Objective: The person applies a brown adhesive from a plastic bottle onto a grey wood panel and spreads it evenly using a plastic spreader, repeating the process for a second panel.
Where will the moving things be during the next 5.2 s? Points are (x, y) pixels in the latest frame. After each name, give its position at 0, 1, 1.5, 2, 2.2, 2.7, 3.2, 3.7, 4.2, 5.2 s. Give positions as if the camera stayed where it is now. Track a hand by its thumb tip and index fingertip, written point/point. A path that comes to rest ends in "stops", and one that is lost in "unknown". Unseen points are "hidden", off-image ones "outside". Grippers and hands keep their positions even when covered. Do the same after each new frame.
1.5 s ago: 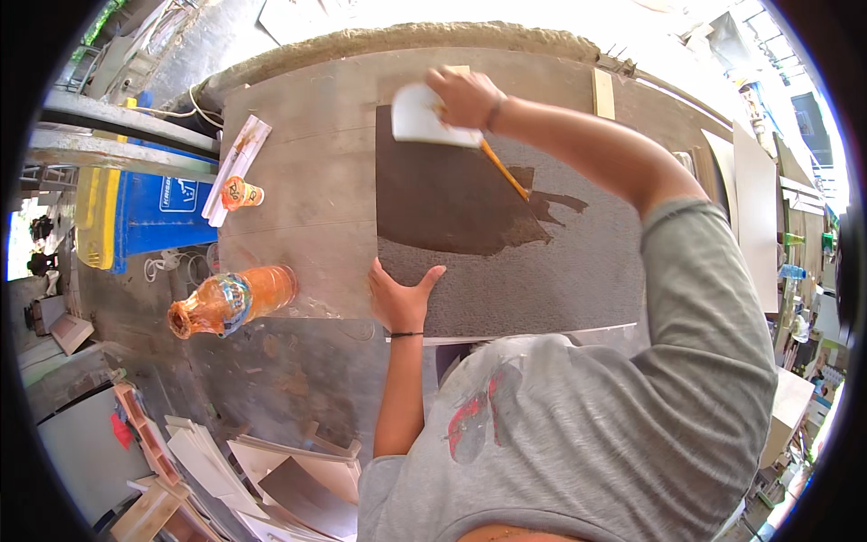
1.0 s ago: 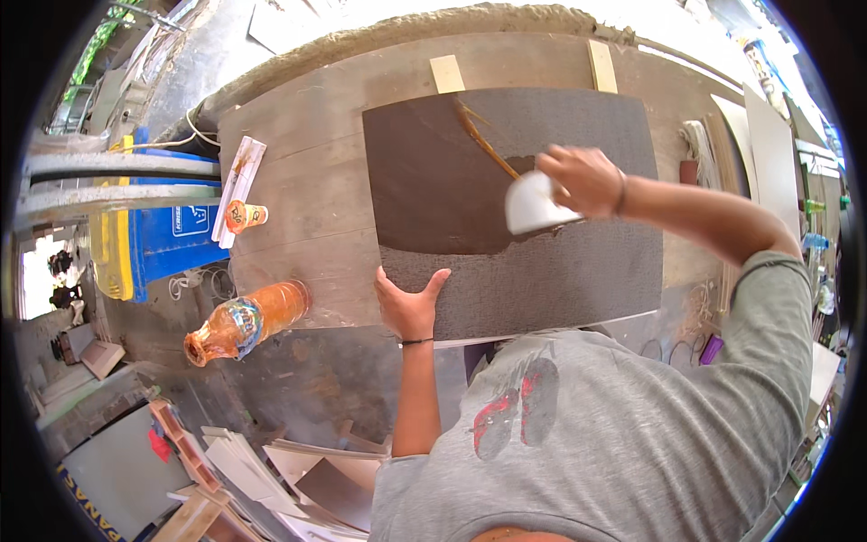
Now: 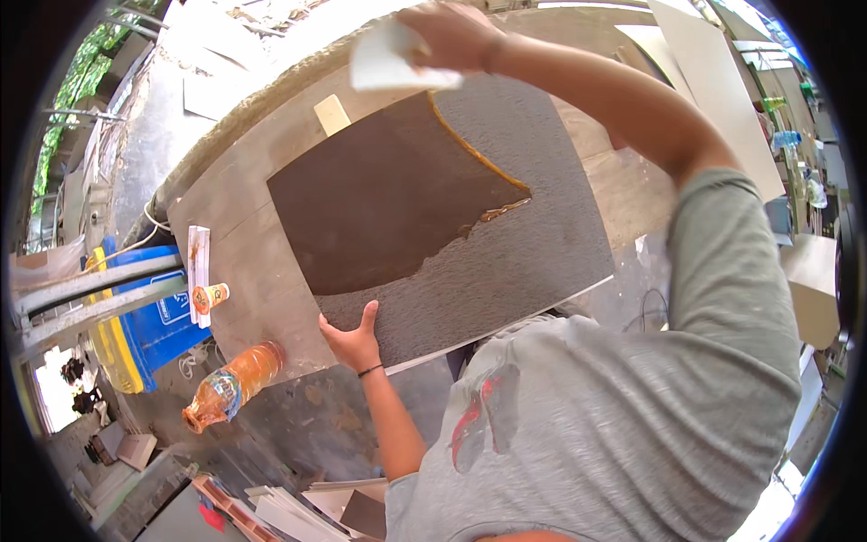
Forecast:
white plastic spreader: (396, 60) (502, 160) (542, 30) (494, 208) (482, 179) (522, 141) (595, 109) (570, 179) (574, 182) (283, 316)
left hand: (376, 302)/(320, 317) (369, 304)/(315, 318) (368, 302)/(316, 316) (369, 296)/(315, 309) (370, 296)/(316, 310) (368, 297)/(313, 310) (367, 301)/(314, 305) (381, 335)/(348, 337) (376, 343)/(355, 339) (400, 342)/(362, 344)
right hand: (415, 60)/(409, 31) (518, 152)/(511, 128) (554, 44)/(570, 19) (508, 203)/(518, 175) (498, 175)/(506, 155) (543, 140)/(553, 119) (600, 114)/(622, 99) (586, 180)/(600, 143) (595, 210)/(586, 182) (307, 324)/(309, 312)

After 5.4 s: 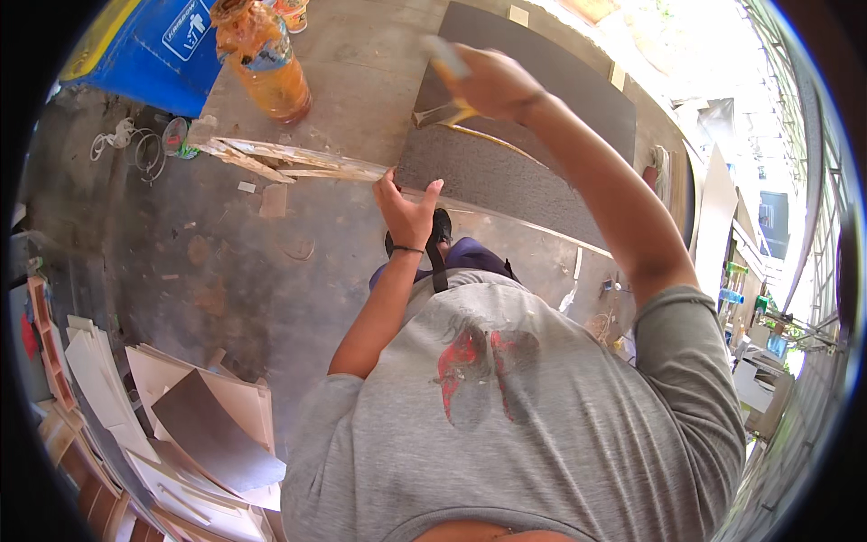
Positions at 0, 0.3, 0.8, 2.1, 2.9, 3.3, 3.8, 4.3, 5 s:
white plastic spreader: (446, 62) (507, 123) (359, 176) (513, 144) (536, 166) (548, 166) (564, 154) (627, 216) (582, 170)
left hand: (440, 182)/(395, 169) (446, 192)/(407, 197) (527, 218)/(528, 223) (529, 213)/(528, 223) (553, 227)/(550, 236) (557, 228)/(556, 237) (560, 230)/(559, 244) stops
right hand: (459, 84)/(452, 71) (516, 147)/(510, 131) (390, 202)/(371, 183) (527, 169)/(507, 146) (557, 188)/(541, 170) (574, 198)/(556, 177) (587, 162)/(564, 159) (651, 221)/(629, 217) (606, 182)/(583, 170)

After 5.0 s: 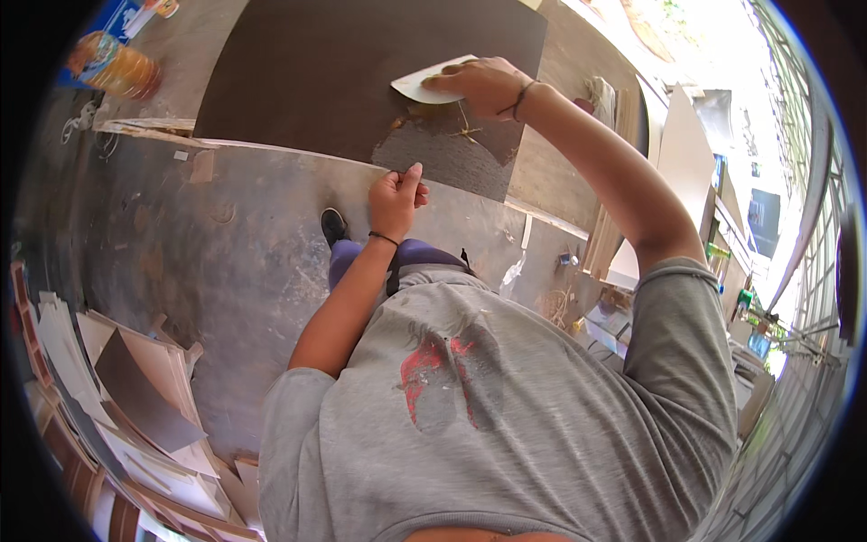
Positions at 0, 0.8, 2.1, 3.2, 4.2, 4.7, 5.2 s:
white plastic spreader: (431, 83) (453, 122) (443, 192) (428, 215) (395, 157) (374, 81) hidden
left hand: (419, 166)/(420, 185) (333, 152)/(343, 162) (326, 149)/(333, 164) (321, 147)/(326, 163) (325, 150)/(329, 167) (302, 157)/(307, 175) (121, 80)/(86, 93)
right hand: (473, 96)/(431, 82) (502, 165)/(463, 124) (474, 212)/(442, 185) (466, 232)/(437, 203) (428, 190)/(397, 167) (405, 115)/(384, 78) unknown

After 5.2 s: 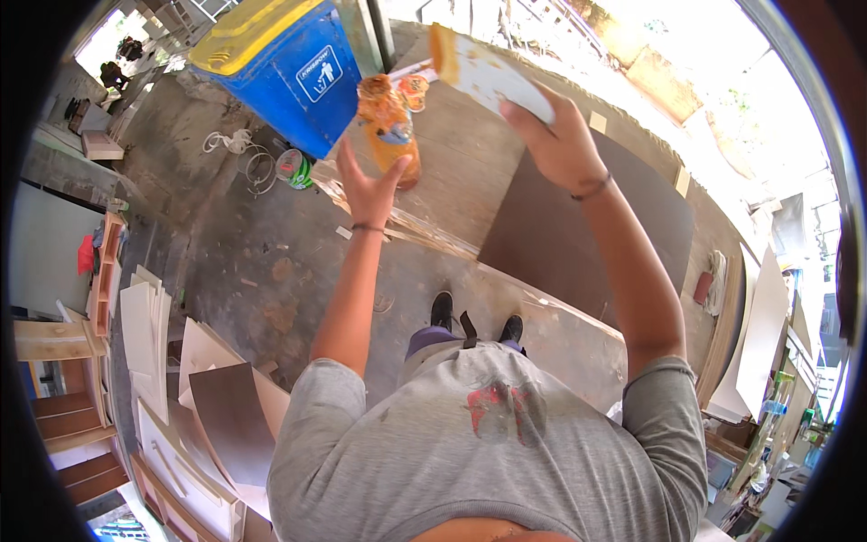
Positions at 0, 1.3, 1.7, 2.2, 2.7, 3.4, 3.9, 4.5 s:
white plastic spreader: (485, 76) (420, 76) (442, 82) (638, 152) (663, 359) (630, 359) (606, 273) (598, 373)
grey wood panel: (583, 228) (583, 228) (583, 228) (583, 228) (583, 228) (597, 233) (602, 239) (603, 242)
left hand: (407, 162)/(349, 142) (403, 139)/(375, 98) (403, 142)/(379, 103) (393, 148)/(364, 124) (519, 189)/(514, 190) (490, 232)/(476, 233) (468, 230)/(466, 242) (470, 227)/(488, 242)
right hand: (507, 111)/(499, 91) (461, 84)/(418, 72) (490, 95)/(447, 83) (636, 177)/(641, 156) (653, 378)/(661, 368) (641, 375)/(642, 356) (615, 296)/(609, 285) (610, 394)/(604, 373)

